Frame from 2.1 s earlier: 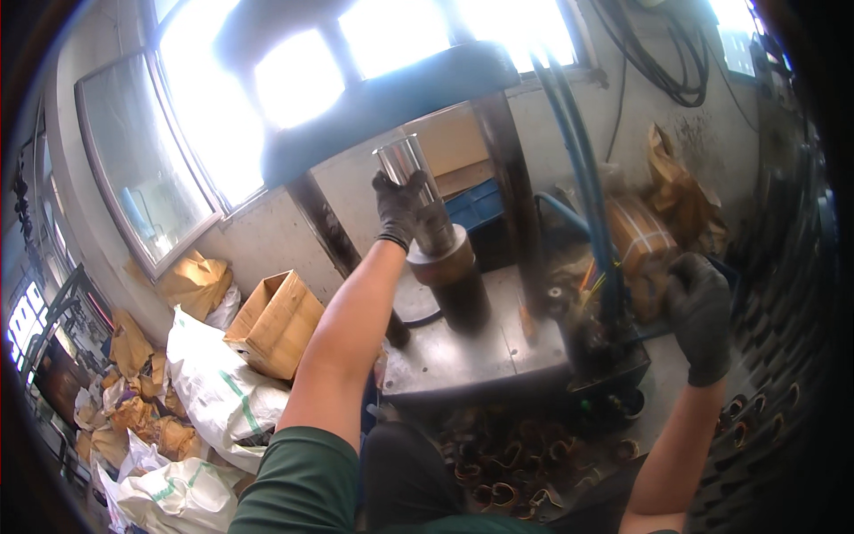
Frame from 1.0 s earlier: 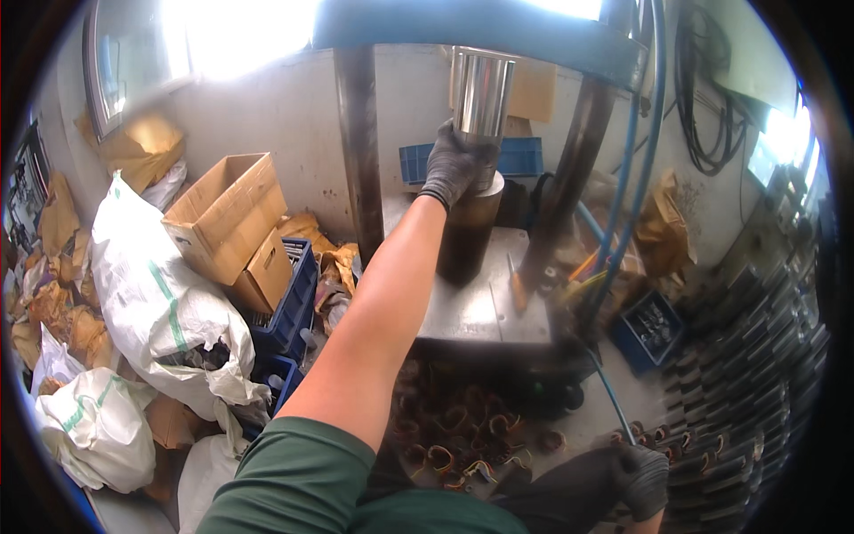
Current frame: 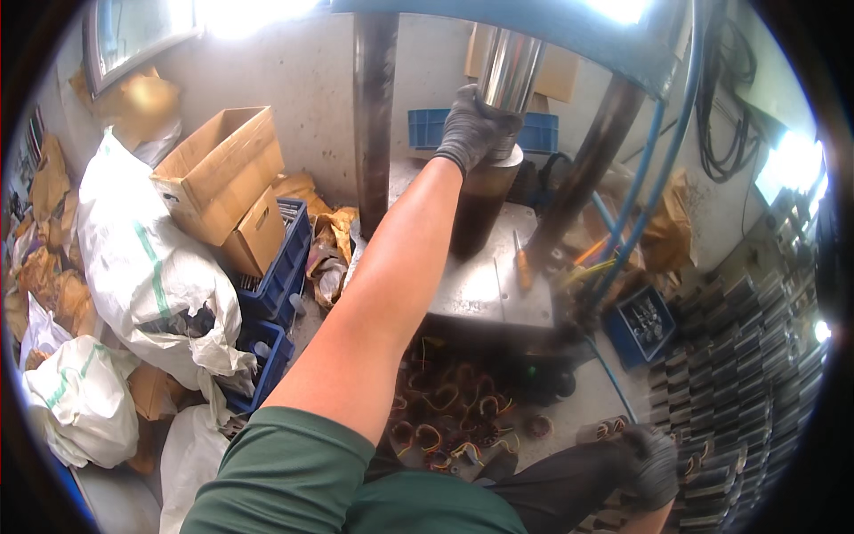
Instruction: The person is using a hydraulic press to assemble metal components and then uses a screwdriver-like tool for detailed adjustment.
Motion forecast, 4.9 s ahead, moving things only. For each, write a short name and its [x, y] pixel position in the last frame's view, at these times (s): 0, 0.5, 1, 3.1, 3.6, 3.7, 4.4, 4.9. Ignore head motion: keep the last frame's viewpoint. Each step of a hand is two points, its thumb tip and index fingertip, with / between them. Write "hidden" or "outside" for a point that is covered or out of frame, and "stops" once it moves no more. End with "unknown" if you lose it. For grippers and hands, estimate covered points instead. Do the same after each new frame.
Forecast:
shiny steel cylindrical housing: [511, 73] [505, 77] [507, 79] [507, 101] [502, 101] [503, 102] stops
blue press lever with knob: [611, 380] [632, 341] [608, 391] [615, 381] [615, 384] [615, 381] [635, 348] [631, 344]
left hand: [521, 121]/[493, 94] [523, 121]/[498, 94] [519, 120]/[499, 89] [519, 129]/[494, 110] [514, 133]/[492, 114] [513, 133]/[490, 116] [520, 129]/[481, 89] [514, 146]/[492, 111]
right hand: [626, 441]/[629, 436] [690, 314]/[694, 296] [604, 456]/[612, 459] [627, 454]/[622, 441] [631, 448]/[625, 438] [631, 448]/[623, 438] [700, 327]/[702, 315] [690, 235]/[701, 231]

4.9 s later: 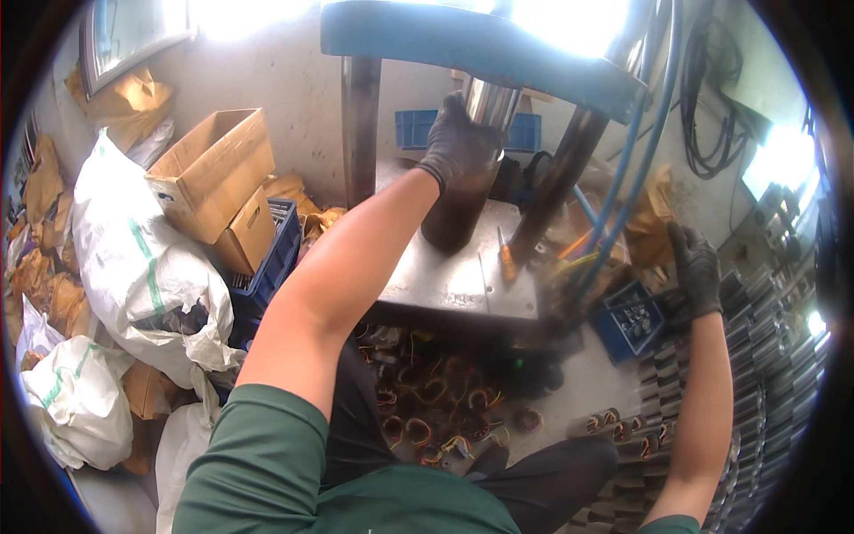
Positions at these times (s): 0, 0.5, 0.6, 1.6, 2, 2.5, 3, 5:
shiny steel cylindrical housing: [491, 109] [434, 252] [442, 257] [416, 263] [413, 257] [428, 274] [484, 371] hidden
dark metal spacer tube: hidden hidden hidden hidden [442, 239] [480, 129] [501, 133] hidden
blue press lever with knob: [615, 333] [610, 328] [592, 353] [630, 375] [630, 375] [630, 375] [630, 375] hidden
left hand: [499, 145]/[478, 113] [448, 249]/[435, 244] [451, 252]/[437, 254] [399, 217]/[391, 219] [381, 211]/[382, 218] [419, 212]/[420, 214] [487, 399]/[499, 393] [238, 457]/[238, 457]
right hand: [670, 227]/[683, 225] [673, 294]/[678, 282] [620, 362]/[633, 333] [422, 301]/[442, 248] [478, 277]/[505, 232] [479, 152]/[509, 143] [489, 380]/[471, 372] [592, 401]/[584, 384]

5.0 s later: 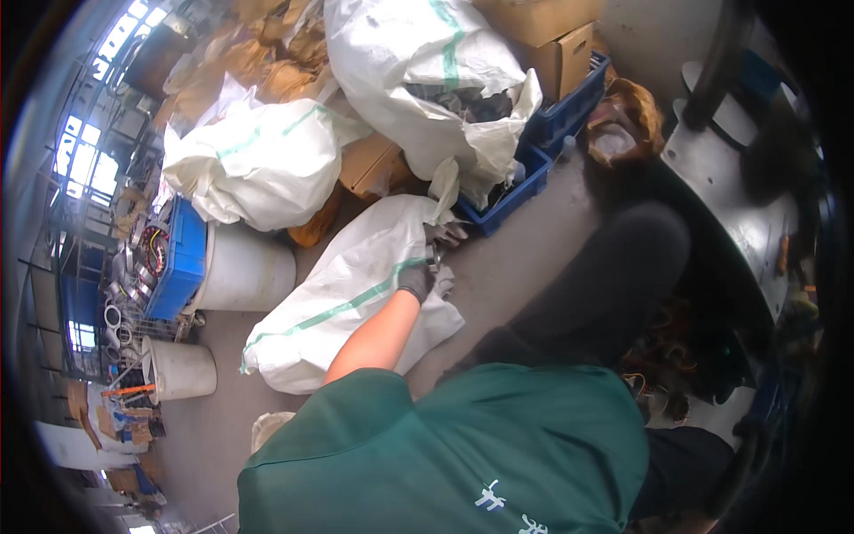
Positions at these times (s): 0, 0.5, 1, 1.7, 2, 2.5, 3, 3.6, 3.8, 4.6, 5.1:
short steel sleeve: hidden [424, 288] [525, 218] [588, 162] stops
short steel sleeve: hidden hidden hidden hidden [524, 262] [548, 237] [579, 202] stops
bunch of crumpled wrapping paper: hidden hidden hidden [442, 353] [537, 293] [579, 236] [608, 224] [596, 208] [599, 213] [590, 203] [595, 223]
left hand: [435, 265]/[435, 265] [405, 255]/[394, 252] [505, 263]/[513, 248] [473, 333]/[482, 325] [519, 282]/[527, 273] [586, 225]/[582, 204] [451, 229]/[441, 234] [443, 219]/[441, 213] [447, 224]/[445, 214] [466, 270]/[468, 257] [559, 233]/[564, 224]
right hand: [752, 449]/[760, 428] [731, 391]/[732, 380] [725, 386]/[726, 373] [752, 338]/[754, 320] [694, 213]/[686, 189] [579, 222]/[573, 190] [616, 186]/[611, 168] [612, 176]/[603, 161] [611, 184]/[601, 165] [606, 183]/[596, 162] [610, 194]/[605, 177]

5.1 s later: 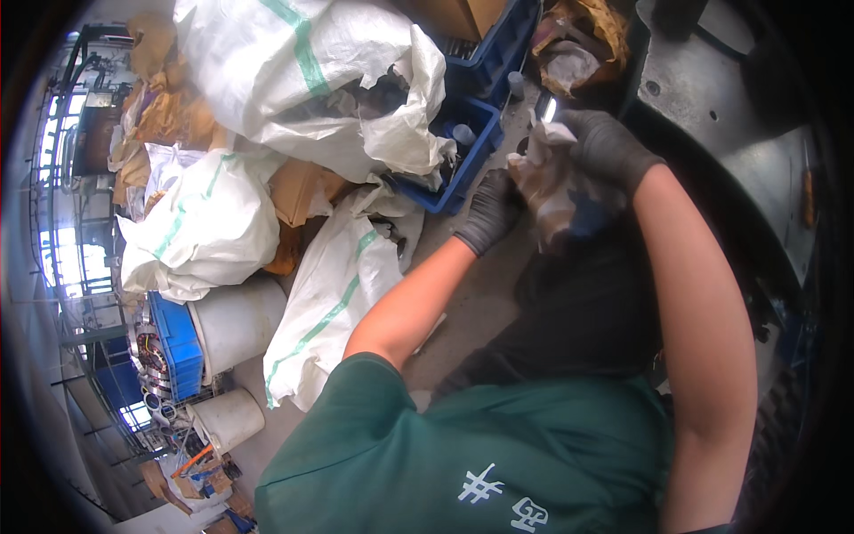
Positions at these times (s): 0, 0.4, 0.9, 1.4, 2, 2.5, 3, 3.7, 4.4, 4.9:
short steel sleeve: hidden hidden hidden hidden hidden hidden hidden [447, 257] [488, 197] [487, 198]
bunch of crumpled wrapping paper: [554, 180] [553, 195] [546, 175] [544, 141] [550, 230] [555, 183] [541, 191] [554, 190] [554, 176] [545, 233]
left hand: [516, 198]/[519, 183] [472, 196]/[476, 195] [359, 239]/[341, 231] [437, 264]/[431, 247] [508, 177]/[501, 155] [370, 275]/[362, 275] [384, 294]/[365, 282] [447, 282]/[462, 250] [476, 204]/[475, 197] [514, 198]/[521, 169]
right hand: [561, 150]/[549, 126] [540, 170]/[542, 159] [532, 140]/[546, 130] [540, 98]/[539, 74] [516, 201]/[497, 135] [545, 134]/[541, 92] [529, 142]/[520, 110] [539, 150]/[528, 105] [540, 126]/[539, 87] [512, 196]/[494, 153]

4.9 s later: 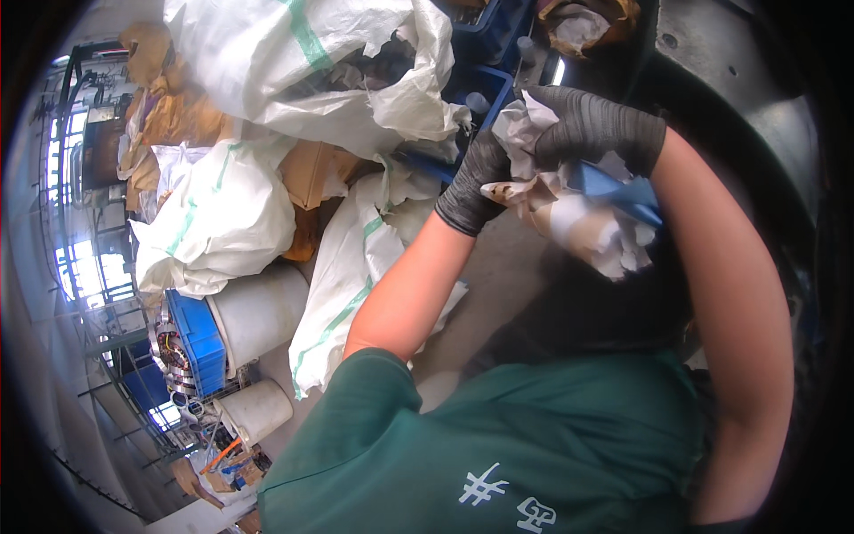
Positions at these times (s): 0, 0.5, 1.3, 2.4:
bunch of crumpled wrapping paper: [571, 198] [538, 133] [583, 112] [554, 168]
left hand: [535, 163]/[540, 131] [376, 296]/[371, 294] [411, 258]/[408, 244] [422, 249]/[417, 242]
right hand: [534, 158]/[510, 115] [517, 71]/[517, 28] [562, 43]/[556, 14] [517, 116]/[518, 68]

